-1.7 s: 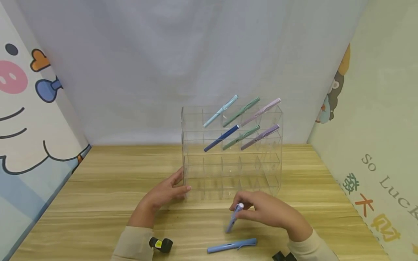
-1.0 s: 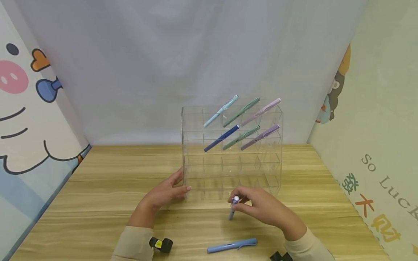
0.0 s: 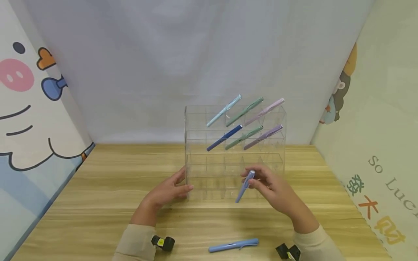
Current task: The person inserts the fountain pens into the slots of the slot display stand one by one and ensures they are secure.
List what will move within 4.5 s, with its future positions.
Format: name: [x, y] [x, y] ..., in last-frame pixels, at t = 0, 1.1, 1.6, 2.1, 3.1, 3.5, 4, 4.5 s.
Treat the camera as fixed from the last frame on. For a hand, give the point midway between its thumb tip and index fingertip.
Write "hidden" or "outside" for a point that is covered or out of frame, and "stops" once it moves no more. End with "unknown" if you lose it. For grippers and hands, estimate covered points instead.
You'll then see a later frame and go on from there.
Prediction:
light periwinkle fountain pen: [245, 186] [241, 150] [236, 155] [231, 158] [224, 162] stops
right hand: [242, 173] [248, 141] [244, 143] [238, 147] [233, 151] [233, 151] [234, 151] [237, 148]

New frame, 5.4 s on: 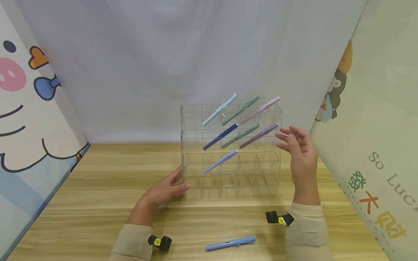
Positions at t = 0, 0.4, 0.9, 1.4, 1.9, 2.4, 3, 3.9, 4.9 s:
sky blue fountain pen: [231, 244] [231, 244] [231, 244] [231, 244] [231, 244] [231, 244] [229, 235] [253, 169] [259, 146]
right hand: [282, 132] [309, 129] [275, 151] [233, 208] [239, 238] [240, 237] [235, 226] [250, 160] [259, 137]

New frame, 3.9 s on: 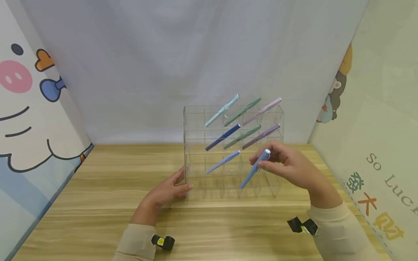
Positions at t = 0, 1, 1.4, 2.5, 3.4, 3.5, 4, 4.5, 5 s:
sky blue fountain pen: [255, 169] [261, 146] [258, 148] [251, 155] [244, 160] stops
right hand: [253, 160] [261, 138] [259, 140] [255, 143] [249, 147] [249, 147] [248, 149] stops

